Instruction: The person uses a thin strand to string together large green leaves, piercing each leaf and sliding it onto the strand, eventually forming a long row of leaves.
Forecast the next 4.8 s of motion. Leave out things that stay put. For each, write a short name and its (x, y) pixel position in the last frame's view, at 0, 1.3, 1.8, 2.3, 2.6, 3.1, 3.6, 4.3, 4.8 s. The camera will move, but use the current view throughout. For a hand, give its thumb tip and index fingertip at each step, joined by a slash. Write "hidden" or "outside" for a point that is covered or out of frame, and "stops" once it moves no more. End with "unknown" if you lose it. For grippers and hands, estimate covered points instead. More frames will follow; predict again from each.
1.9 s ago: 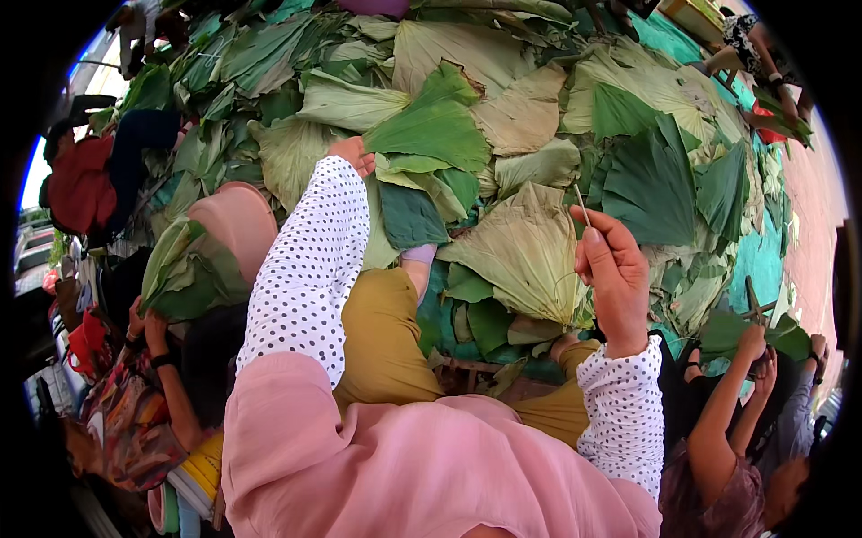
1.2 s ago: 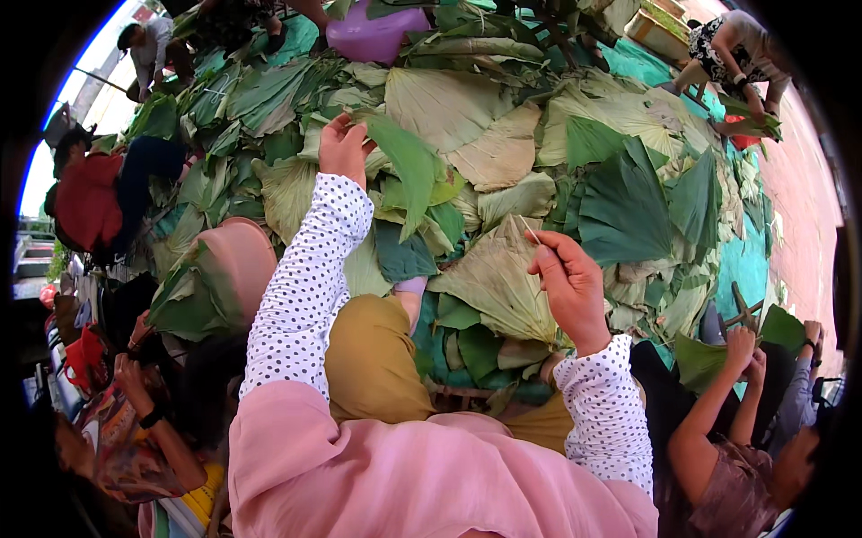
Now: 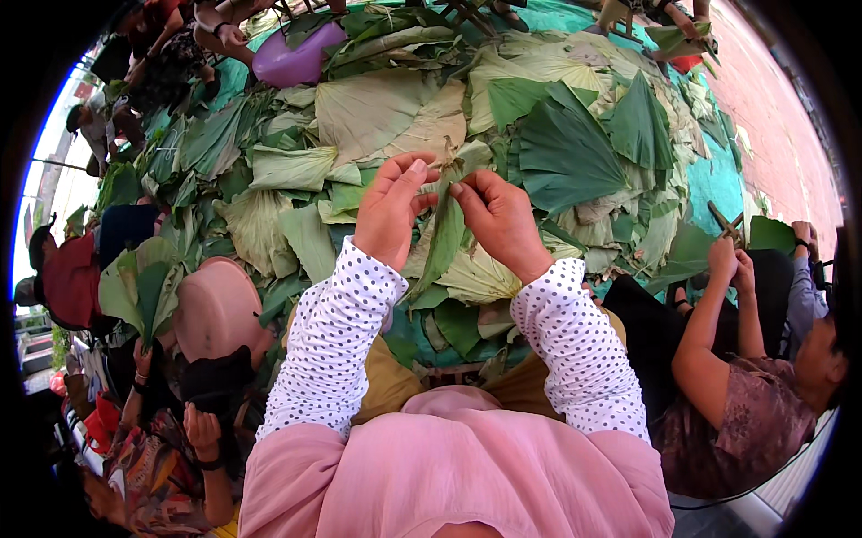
bright green lotus leaf piece: (444, 226) (456, 247) (457, 260) stops
dark green lotus leaf piece: (351, 240) (351, 240) (351, 240) (351, 240) (373, 232) (444, 189) (459, 204) (455, 212) (463, 222)
left hand: (427, 164)/(432, 155) (404, 160)/(410, 160) (341, 152)/(346, 155) (388, 257)/(397, 248) (370, 230)/(374, 221) (406, 169)/(403, 166) (436, 185)/(434, 172) (440, 192)/(436, 179) (434, 185)/(443, 175)
right hand: (458, 186)/(462, 190) (513, 256)/(510, 249) (471, 196)/(462, 199) (477, 208)/(469, 207) (471, 211)/(461, 207) (465, 195)/(463, 195) (461, 187)/(466, 190) (459, 192)/(466, 195) (461, 193)/(464, 188)

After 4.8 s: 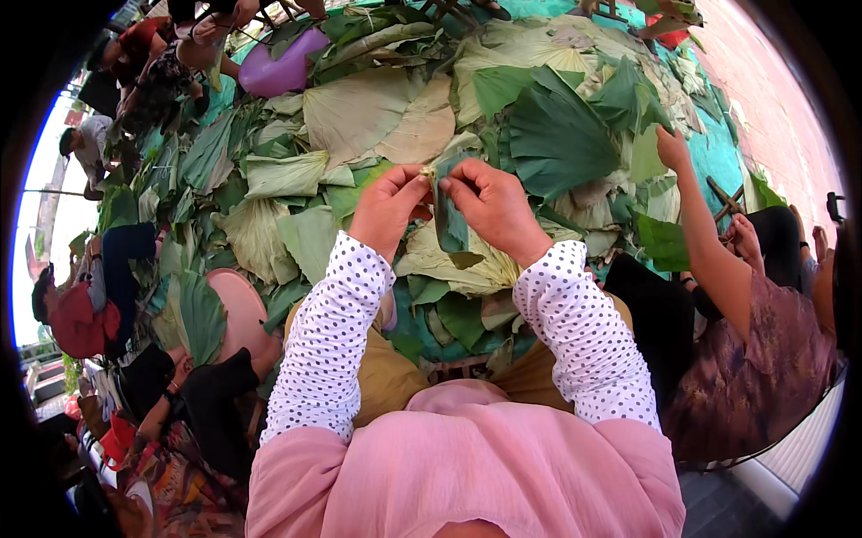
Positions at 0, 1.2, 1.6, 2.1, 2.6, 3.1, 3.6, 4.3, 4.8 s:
thin strand with needle tip: (435, 180) (431, 190) (447, 173) (441, 192) (403, 218) (408, 229) (406, 227) (426, 183) (421, 181)
dark green lotus leaf piece: (451, 213) (439, 242) stops
large lotus leaf piece with pale underside: (310, 239) (310, 239) (310, 239) (336, 243) (321, 179) (421, 158) (426, 153) (409, 239) (444, 211)
left hand: (423, 178)/(431, 168) (413, 168)/(417, 165) (314, 160)/(319, 159) (319, 278)/(311, 279) (315, 184)/(321, 175) (399, 165)/(405, 163) (406, 163)/(411, 166) (416, 171)/(422, 173) (393, 152)/(403, 156)
right hand: (449, 184)/(452, 179) (448, 194)/(437, 194) (461, 184)/(449, 178) (454, 199)/(443, 193) (421, 217)/(422, 216) (423, 228)/(426, 225) (417, 226)/(421, 222) (438, 186)/(446, 165) (500, 227)/(486, 221)

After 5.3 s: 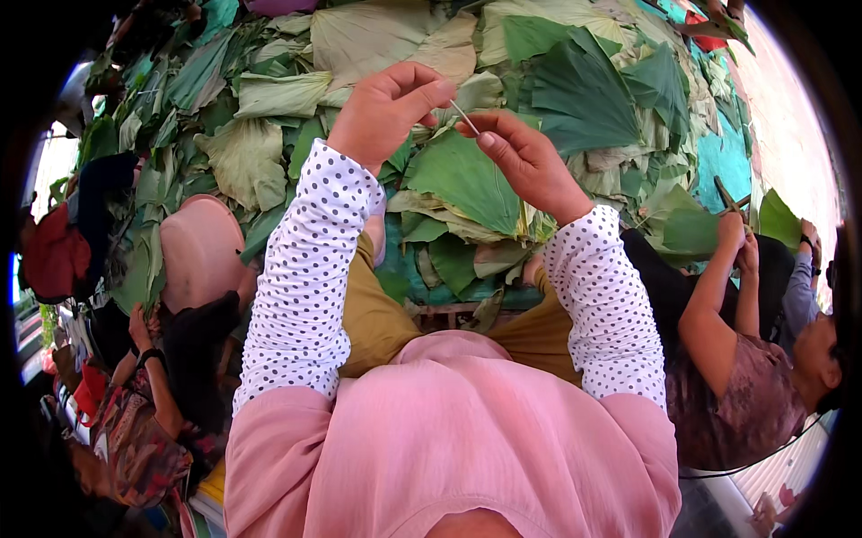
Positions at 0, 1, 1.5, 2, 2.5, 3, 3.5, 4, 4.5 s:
thin strand with needle tip: (463, 117) (489, 93) (448, 121) (456, 134) (463, 121) (458, 105) (468, 118) (472, 112) (485, 142)
small green lotus leaf piece: (399, 156) (376, 140) (418, 111) (458, 116) (452, 125) (460, 140) (467, 181) (469, 189) (469, 189)
left hand: (439, 80)/(445, 84) (384, 165)/(383, 152) (406, 95)/(396, 76) (425, 97)/(443, 97) (450, 107)/(459, 104) (437, 82)/(442, 84) (445, 85)/(449, 89) (295, 101)/(299, 99) (356, 190)/(349, 193)
right hand: (478, 136)/(471, 134) (500, 108)/(482, 97) (472, 129)/(467, 126) (469, 139)/(473, 138) (480, 124)/(484, 120) (508, 154)/(504, 144) (502, 162)/(497, 154) (491, 127)/(478, 126) (496, 152)/(486, 150)

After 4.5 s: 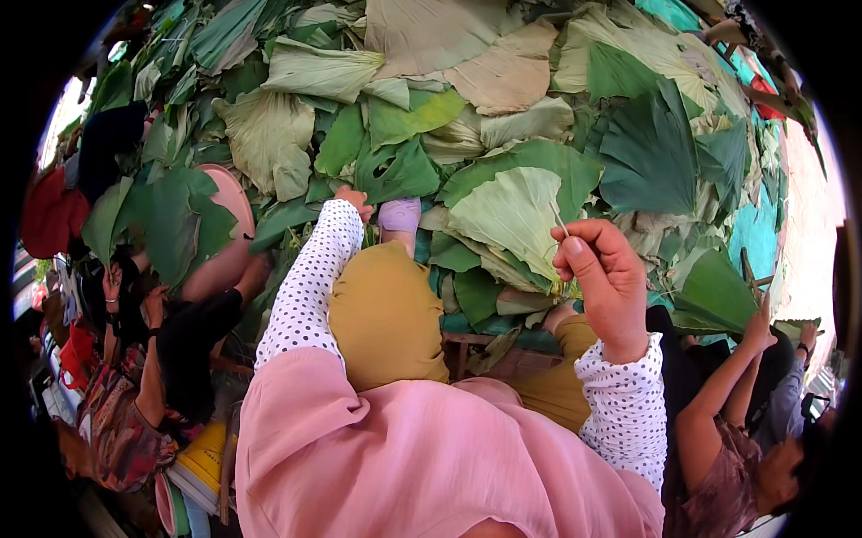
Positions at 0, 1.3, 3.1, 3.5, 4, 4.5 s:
thin strand with needle tip: (560, 222) (541, 205) (551, 197) (566, 197) (639, 229) (629, 242)
ragged green lotus leaf piece: (396, 172) (521, 235) (504, 208) (506, 224) stops
veined lotus leaf piece with pale underside: (454, 140) (454, 140) (454, 140) (454, 140) (454, 140) (447, 124)
left hand: (360, 188)/(352, 189) (547, 136)/(531, 161) (543, 145)/(542, 154) (560, 163)/(560, 168) (412, 148)/(406, 145) (430, 137)/(431, 142)
right hand: (571, 240)/(559, 232) (558, 215)/(559, 215) (567, 270)/(554, 258) (575, 223)/(557, 220) (646, 264)/(627, 252) (640, 267)/(622, 255)

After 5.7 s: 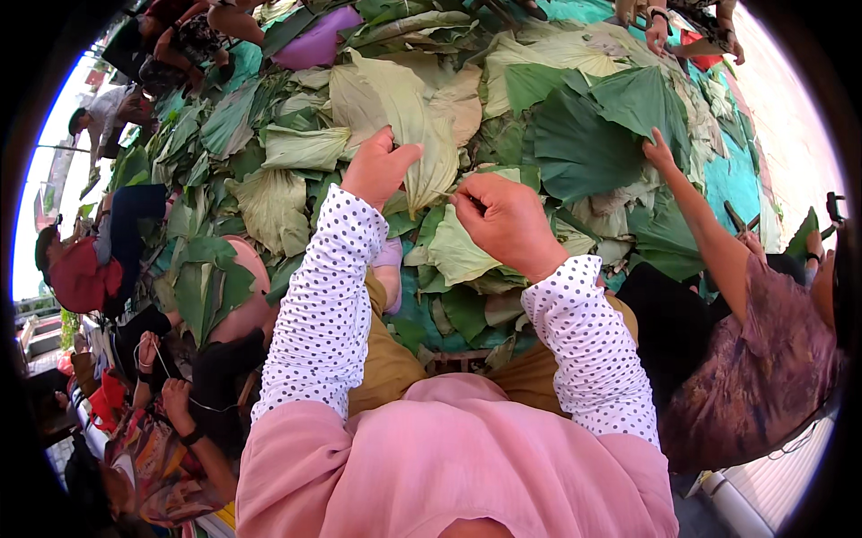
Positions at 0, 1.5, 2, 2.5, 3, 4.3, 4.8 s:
thin strand with needle tip: (447, 195) (455, 162) (447, 162) (464, 169) (461, 183) (442, 184) (459, 181)
veined lotus leaf piece with pale underside: (409, 134) (443, 206) (497, 223) (482, 232) stops
creased lotus leaf piece with pale underside: hidden hidden hidden hidden (374, 170) (445, 220) (453, 214)
left hand: (417, 144)/(418, 140) (452, 160)/(456, 160) (428, 138)/(435, 142) (452, 155)/(456, 153) (354, 215)/(354, 212) (413, 150)/(416, 156) (432, 142)/(437, 150)
right hand: (462, 196)/(466, 194) (467, 181)/(464, 152) (528, 252)/(517, 248) (472, 189)/(461, 192) (471, 198)/(458, 195) (456, 189)/(463, 191) (471, 186)/(479, 187)

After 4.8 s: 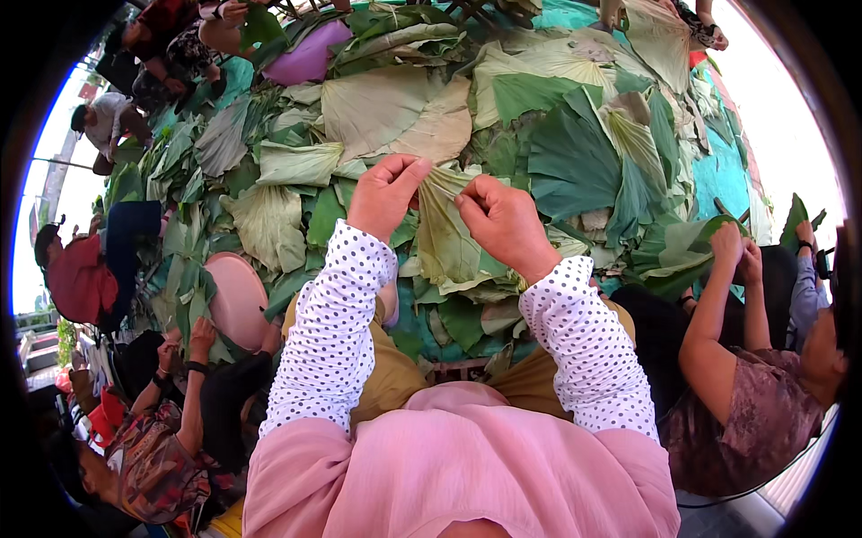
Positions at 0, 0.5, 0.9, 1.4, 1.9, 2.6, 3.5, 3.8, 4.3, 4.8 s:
thin strand with needle tip: (451, 194) (455, 192) (452, 191) (449, 186) (455, 195) (436, 195) (447, 192) (449, 205) (465, 167) (470, 181)
creased lotus leaf piece with pale underside: (446, 226) (448, 226) (454, 226) (456, 220) (442, 190) (486, 230) (492, 235) stops
narrow pale lotus leaf piece: hidden hidden hidden hidden hidden hidden (428, 180) (435, 183) (372, 130) (465, 230)
left hand: (423, 156)/(429, 164) (429, 162)/(434, 170) (435, 166)/(443, 168) (439, 169)/(447, 166) (441, 176)/(446, 177) (415, 169)/(418, 172) (407, 192)/(406, 190) (430, 185)/(423, 183) (347, 133)/(349, 121) (430, 196)/(431, 167)
right hand: (463, 198)/(470, 198) (465, 197)/(472, 198) (466, 195)/(471, 197) (463, 189)/(469, 191) (469, 200)/(468, 185) (503, 244)/(499, 237) (464, 200)/(455, 203) (465, 208)/(456, 208) (477, 182)/(467, 179) (490, 176)/(481, 180)

